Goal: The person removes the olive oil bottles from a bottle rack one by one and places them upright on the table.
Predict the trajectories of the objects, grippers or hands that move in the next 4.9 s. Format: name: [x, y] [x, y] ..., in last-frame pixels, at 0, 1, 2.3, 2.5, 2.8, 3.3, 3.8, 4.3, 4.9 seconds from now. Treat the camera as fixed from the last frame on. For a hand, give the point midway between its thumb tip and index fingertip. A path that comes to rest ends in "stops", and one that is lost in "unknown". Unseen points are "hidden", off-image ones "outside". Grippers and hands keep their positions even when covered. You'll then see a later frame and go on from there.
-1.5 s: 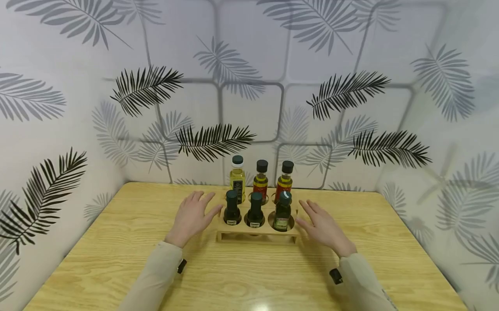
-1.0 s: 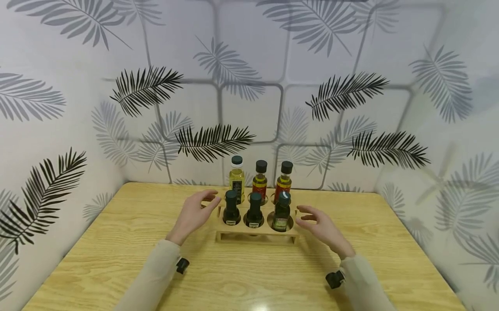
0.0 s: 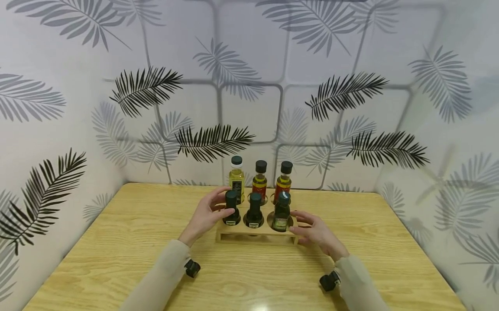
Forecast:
small dark olive oil bottle with white label: [231, 210] [231, 210] [230, 205] [230, 202] [224, 197] [211, 193] [203, 193] stops
left hand: [235, 195] [238, 200] [238, 197] [236, 192] [225, 188] [213, 184] [207, 183] stops

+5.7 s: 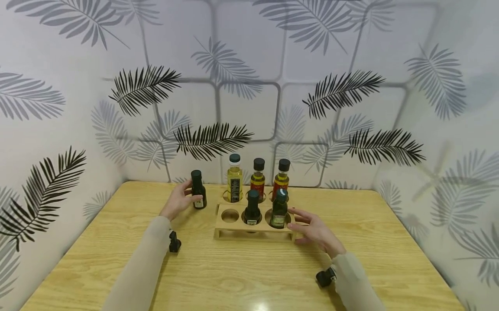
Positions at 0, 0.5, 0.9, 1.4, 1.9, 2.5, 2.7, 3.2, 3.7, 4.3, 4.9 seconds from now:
left hand: [206, 185] [204, 184] [199, 182] [200, 182] [209, 186] [223, 190] [229, 191] [238, 195] [245, 198] [255, 199] [256, 202]

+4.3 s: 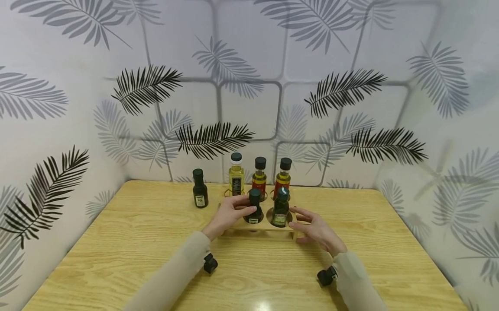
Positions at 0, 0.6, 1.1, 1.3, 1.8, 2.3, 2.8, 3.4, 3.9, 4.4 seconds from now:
small dark olive oil bottle with white label: [254, 207] [254, 208] [254, 207] [254, 208] [252, 205] [251, 203] [245, 199] [230, 196] [214, 196] [204, 198]
left hand: [256, 198] [258, 200] [258, 201] [258, 200] [256, 195] [254, 190] [249, 187] [234, 185] [219, 184] [212, 184]

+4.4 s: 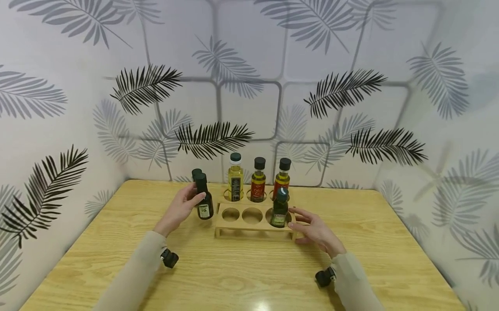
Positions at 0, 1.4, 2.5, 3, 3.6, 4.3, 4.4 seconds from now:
small dark olive oil bottle with white label: [203, 198] [183, 197] [179, 193] stops
left hand: [211, 184] [189, 183] [186, 181] [185, 179] [185, 179] stops

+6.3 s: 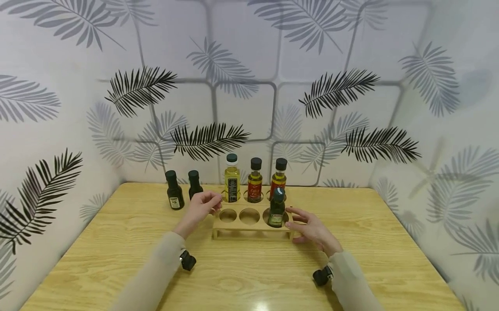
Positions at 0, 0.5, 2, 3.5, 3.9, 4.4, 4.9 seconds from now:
dark green olive oil bottle with green label: [277, 209] [277, 209] [277, 209] [278, 208] [276, 204] [267, 199] [249, 195]
left hand: [226, 195] [241, 198] [272, 198] [281, 197] [277, 190] [268, 185] [251, 181]

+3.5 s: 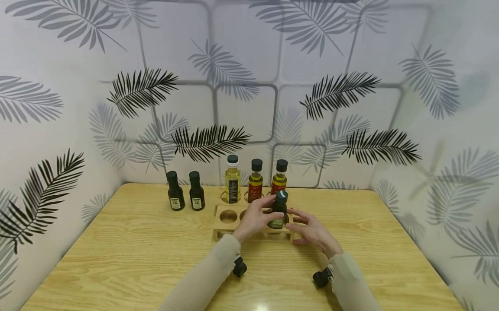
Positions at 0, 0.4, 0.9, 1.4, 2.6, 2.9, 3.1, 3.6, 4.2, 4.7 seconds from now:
dark green olive oil bottle with green label: [278, 210] [277, 205] [267, 200] [250, 196] [213, 194] [207, 195] [201, 195] [192, 202] [178, 204] [164, 202]
left hand: [281, 199] [277, 192] [268, 186] [252, 183] [215, 182] [209, 183] [205, 184] [196, 188] [183, 190] [168, 189]

